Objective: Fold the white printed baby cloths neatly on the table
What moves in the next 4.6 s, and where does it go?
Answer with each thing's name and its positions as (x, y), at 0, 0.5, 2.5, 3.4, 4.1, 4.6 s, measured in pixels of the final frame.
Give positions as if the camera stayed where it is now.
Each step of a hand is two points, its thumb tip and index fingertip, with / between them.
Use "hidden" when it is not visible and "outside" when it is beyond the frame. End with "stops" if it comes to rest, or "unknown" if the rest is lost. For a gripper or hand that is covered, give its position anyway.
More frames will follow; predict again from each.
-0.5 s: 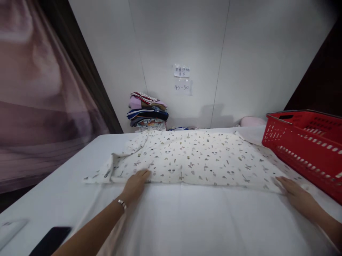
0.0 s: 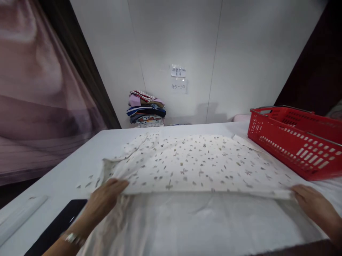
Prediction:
white printed baby cloth: (192, 165) (187, 192) (188, 184) (170, 201) (169, 200) (173, 199)
left hand: (113, 194)/(129, 185) (145, 199)/(150, 192) (202, 209)/(202, 197) (206, 236)/(207, 225) (211, 237)/(214, 243) (215, 236)/(218, 248)
right hand: (290, 195)/(286, 193) (283, 182)/(278, 177) (266, 155)/(265, 156) (221, 229)/(214, 222) (221, 243)/(213, 238) (224, 242)/(215, 239)

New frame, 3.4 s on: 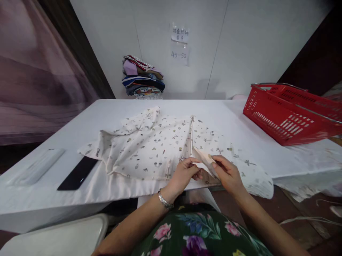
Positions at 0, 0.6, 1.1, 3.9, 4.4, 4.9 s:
white printed baby cloth: (174, 149) (173, 148) (176, 148) (209, 138) (214, 103) (215, 142)
left hand: (201, 168)/(202, 164) (205, 169)/(206, 173) (208, 167)/(209, 175) (184, 89)/(182, 91) (166, 23)/(164, 26) (209, 99)/(204, 103)
right hand: (212, 164)/(207, 161) (212, 170)/(206, 168) (213, 171)/(208, 169) unknown

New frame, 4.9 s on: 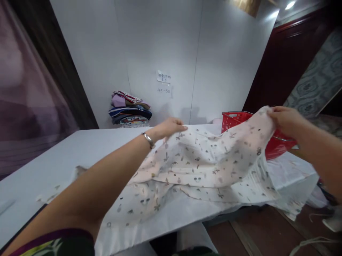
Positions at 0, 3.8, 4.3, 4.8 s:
white printed baby cloth: (198, 167) (174, 172) (175, 169) (172, 177)
left hand: (188, 130)/(184, 132) (144, 133)/(142, 134) (137, 131)/(135, 134) (147, 136)/(147, 138)

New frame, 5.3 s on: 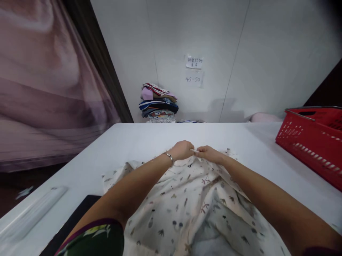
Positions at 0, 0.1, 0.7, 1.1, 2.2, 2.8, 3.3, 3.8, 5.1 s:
white printed baby cloth: (198, 199) (195, 199) (194, 209) (198, 208) (190, 201) (193, 207) (195, 204) (196, 204) hidden
left hand: (193, 154)/(192, 153) (189, 159)/(187, 159) (178, 171)/(173, 166) (153, 196)/(151, 194) (156, 223)/(165, 208) (159, 230)/(161, 229) (164, 220)/(163, 204) (164, 218)/(166, 204) unknown
right hand: (194, 155)/(195, 156) (195, 158)/(198, 160) (202, 171)/(203, 174) (211, 176)/(210, 175) (167, 220)/(163, 203) (171, 213)/(168, 209) (169, 222)/(165, 220) (170, 223)/(169, 231) unknown

